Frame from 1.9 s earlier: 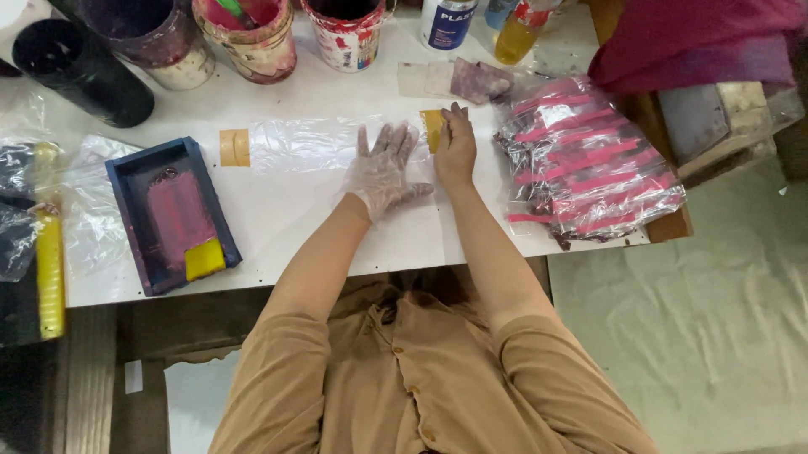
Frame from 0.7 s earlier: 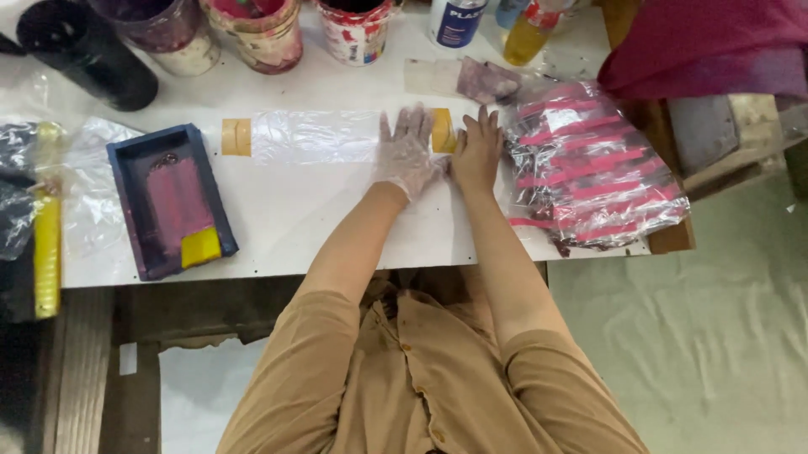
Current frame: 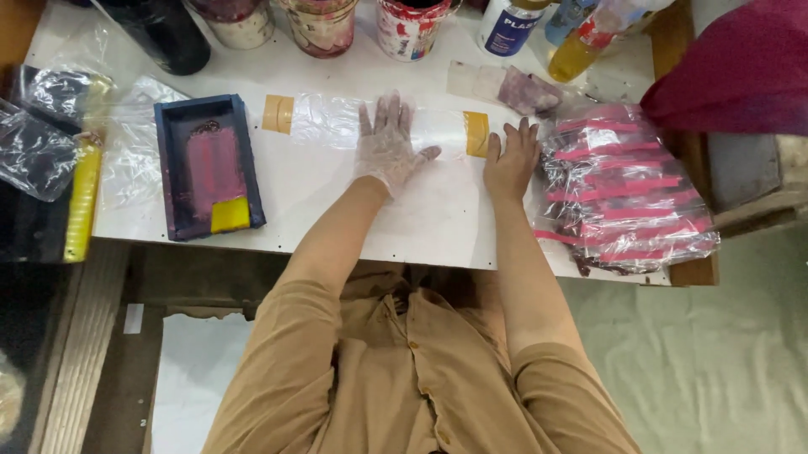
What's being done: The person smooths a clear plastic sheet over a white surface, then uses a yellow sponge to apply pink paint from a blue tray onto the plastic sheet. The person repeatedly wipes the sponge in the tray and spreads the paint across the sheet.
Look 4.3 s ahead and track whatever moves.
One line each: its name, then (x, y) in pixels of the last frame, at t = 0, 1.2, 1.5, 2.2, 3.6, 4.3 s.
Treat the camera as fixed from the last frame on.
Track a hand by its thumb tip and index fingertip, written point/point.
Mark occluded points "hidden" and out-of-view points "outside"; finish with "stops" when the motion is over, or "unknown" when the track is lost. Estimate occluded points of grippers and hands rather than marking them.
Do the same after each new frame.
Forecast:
left hand: (443, 147)/(407, 106) (353, 141)/(323, 99) (383, 164)/(347, 120) (429, 155)/(394, 104) (473, 181)/(442, 134) (489, 194)/(503, 152)

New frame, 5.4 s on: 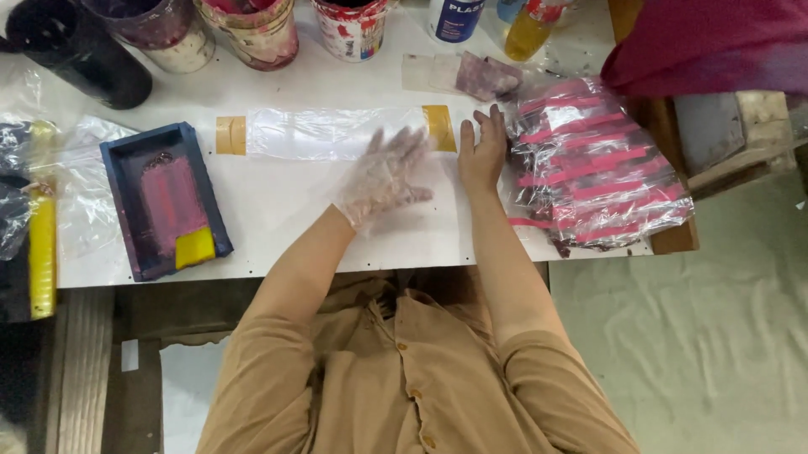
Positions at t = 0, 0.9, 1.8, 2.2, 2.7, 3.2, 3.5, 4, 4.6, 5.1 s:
left hand: (439, 203)/(434, 144) (443, 179)/(421, 126) (447, 155)/(416, 112) (360, 135)/(313, 102) (311, 168)/(266, 133) (302, 180)/(237, 153) (314, 179)/(272, 140) (329, 195)/(296, 147) (355, 173)/(312, 126) (419, 209)/(399, 143)

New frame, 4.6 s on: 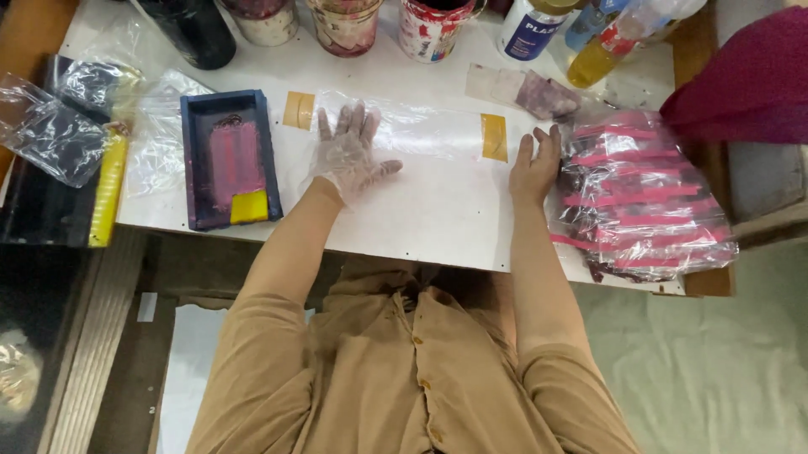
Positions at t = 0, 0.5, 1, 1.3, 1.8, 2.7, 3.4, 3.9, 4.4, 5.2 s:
left hand: (408, 165)/(373, 114) (461, 210)/(452, 145) (474, 190)/(454, 127) (483, 219)/(479, 153) (488, 185)/(467, 128) (507, 167)/(471, 112) (501, 164)/(488, 111) (431, 132)/(399, 92) (371, 126)/(328, 84) (428, 146)/(389, 97)

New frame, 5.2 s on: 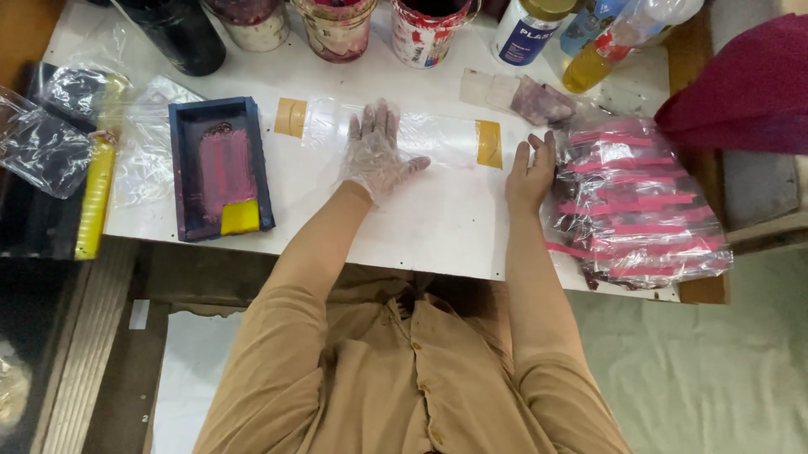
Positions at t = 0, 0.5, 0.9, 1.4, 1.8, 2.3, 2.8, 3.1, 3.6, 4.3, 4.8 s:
left hand: (433, 163)/(393, 113) (462, 172)/(423, 119) (487, 183)/(452, 126) (497, 197)/(490, 137) (505, 179)/(469, 126) (501, 193)/(504, 146) (384, 149)/(345, 109) (401, 160)/(363, 115) (483, 215)/(466, 156) (504, 216)/(486, 159) (479, 181)/(474, 155)
right hand: (523, 143)/(530, 137) (523, 144)/(529, 137) (523, 144)/(530, 138) (526, 147)/(532, 140) (527, 148)/(533, 140) (528, 148)/(534, 140) (529, 148)/(533, 142) (528, 147)/(534, 141) (526, 148)/(534, 142) (531, 151)/(538, 145) (592, 168)/(557, 137)

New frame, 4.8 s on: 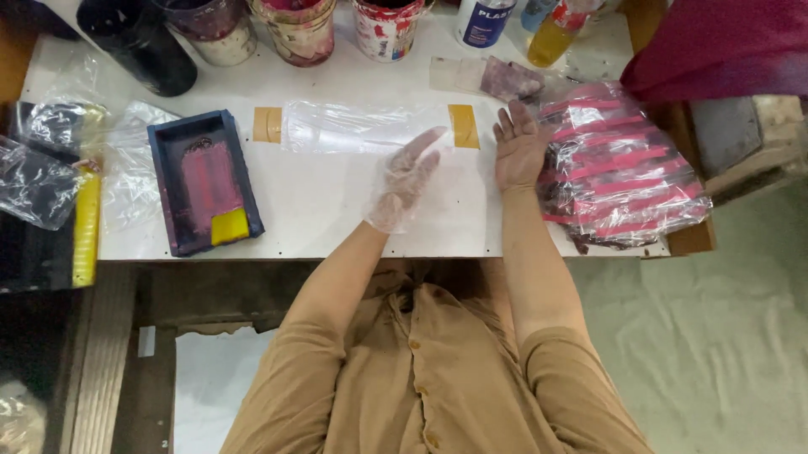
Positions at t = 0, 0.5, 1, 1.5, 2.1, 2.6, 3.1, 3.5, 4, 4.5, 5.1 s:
purple-stained cloth rag: (510, 81) (510, 81) (510, 81) (510, 81) (504, 66) (412, 126) (404, 144) (401, 150) (385, 155) (382, 164) (392, 159)
left hand: (445, 151)/(438, 128) (391, 126)/(404, 126) (367, 120)/(381, 111) (382, 117)/(393, 115) (390, 121)/(396, 115) (386, 116)/(398, 116) (404, 132)/(395, 113) (390, 124)/(397, 112) (387, 115)/(401, 125) (371, 116)/(390, 129) (404, 148)/(394, 130)
right hand: (558, 128)/(520, 103) (454, 107)/(454, 99) (403, 175)/(382, 163) (425, 155)/(421, 152) (514, 79)/(513, 70) (429, 118)/(434, 113) (410, 136)/(412, 118) (417, 136)/(423, 113) (377, 187)/(388, 125) (378, 195)/(374, 147) (422, 156)/(403, 119)

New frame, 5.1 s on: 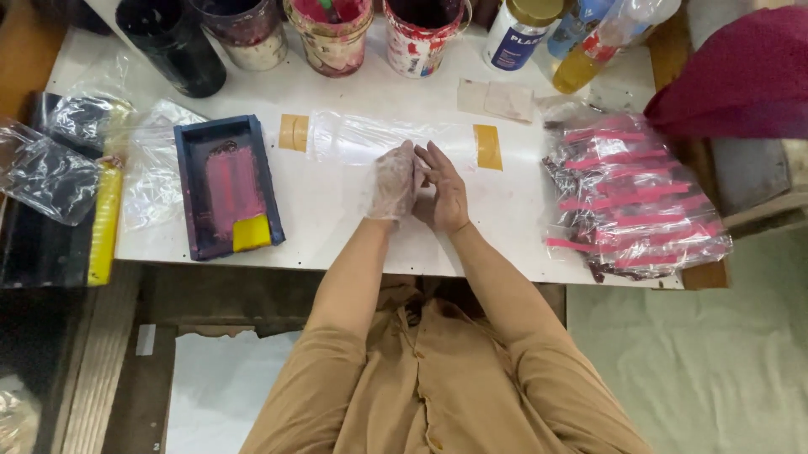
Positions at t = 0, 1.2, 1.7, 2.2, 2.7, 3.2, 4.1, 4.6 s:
purple-stained cloth rag: (418, 180) (406, 174) (402, 177) (407, 176) (417, 177) (396, 181) (387, 170) (403, 170)
left hand: (427, 168)/(417, 149) (379, 141)/(401, 145) (388, 139)/(399, 155) (397, 139)/(417, 150) (387, 136)/(405, 162) (382, 130)/(406, 149) (348, 134)/(393, 139) (365, 135)/(411, 139)
right hand: (450, 181)/(430, 142) (396, 217)/(398, 158) (392, 221)/(397, 160) (390, 227)/(408, 166) (408, 218)/(445, 142) (378, 232)/(391, 171) (376, 211)/(393, 154) (394, 183)/(412, 161)

